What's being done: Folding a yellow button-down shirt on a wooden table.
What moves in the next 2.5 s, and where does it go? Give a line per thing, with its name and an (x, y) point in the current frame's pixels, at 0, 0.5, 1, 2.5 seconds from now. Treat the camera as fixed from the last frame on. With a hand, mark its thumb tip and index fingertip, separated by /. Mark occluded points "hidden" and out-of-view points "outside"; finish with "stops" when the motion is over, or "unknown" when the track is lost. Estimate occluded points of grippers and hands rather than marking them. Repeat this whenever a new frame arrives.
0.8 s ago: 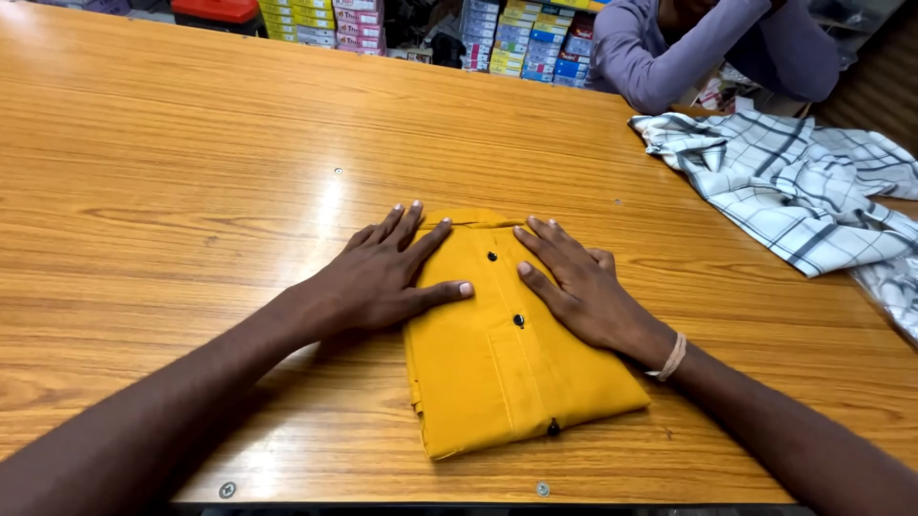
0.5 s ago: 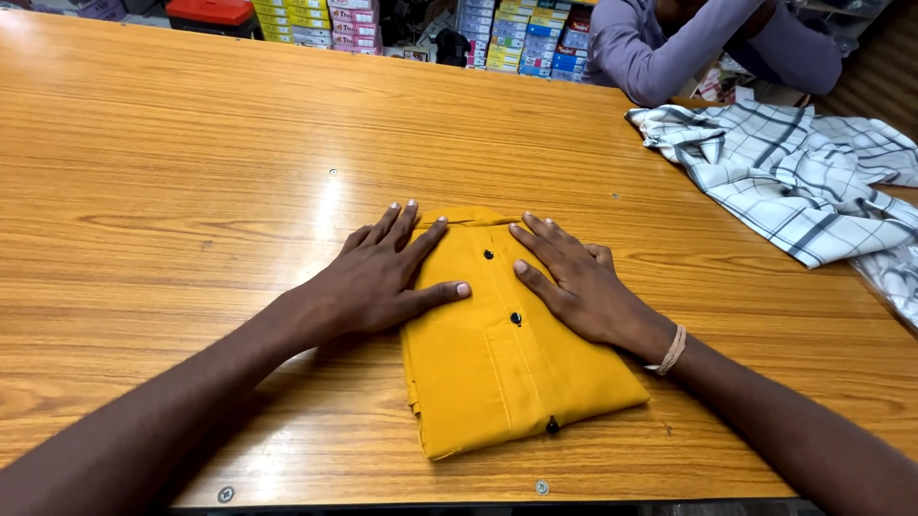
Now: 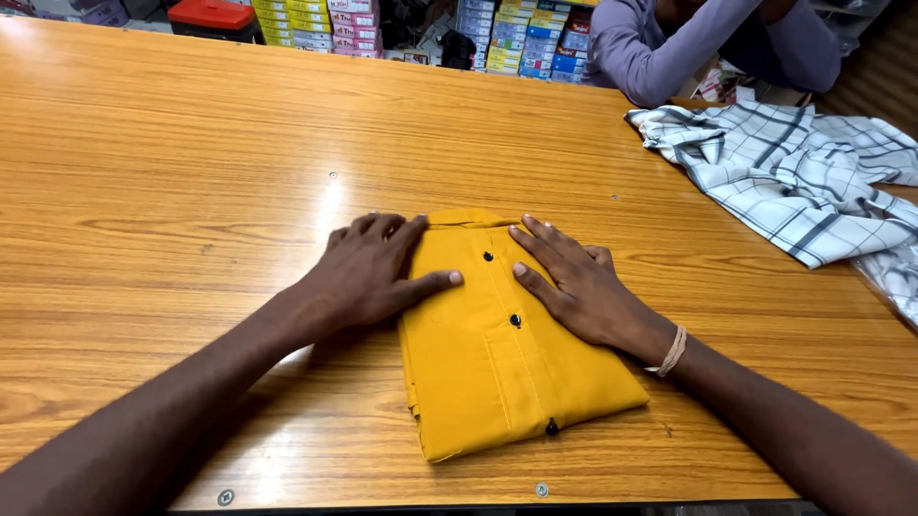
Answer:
folded yellow button-down shirt: (506, 338) (506, 338) (503, 329) (549, 287)
left hand: (455, 282)/(421, 218) (436, 247)/(410, 224) (432, 235)/(418, 188) (501, 319)/(532, 199)
right hand: (522, 275)/(518, 228) (522, 276)/(517, 228) (520, 274)/(523, 227) (593, 253)/(530, 198)

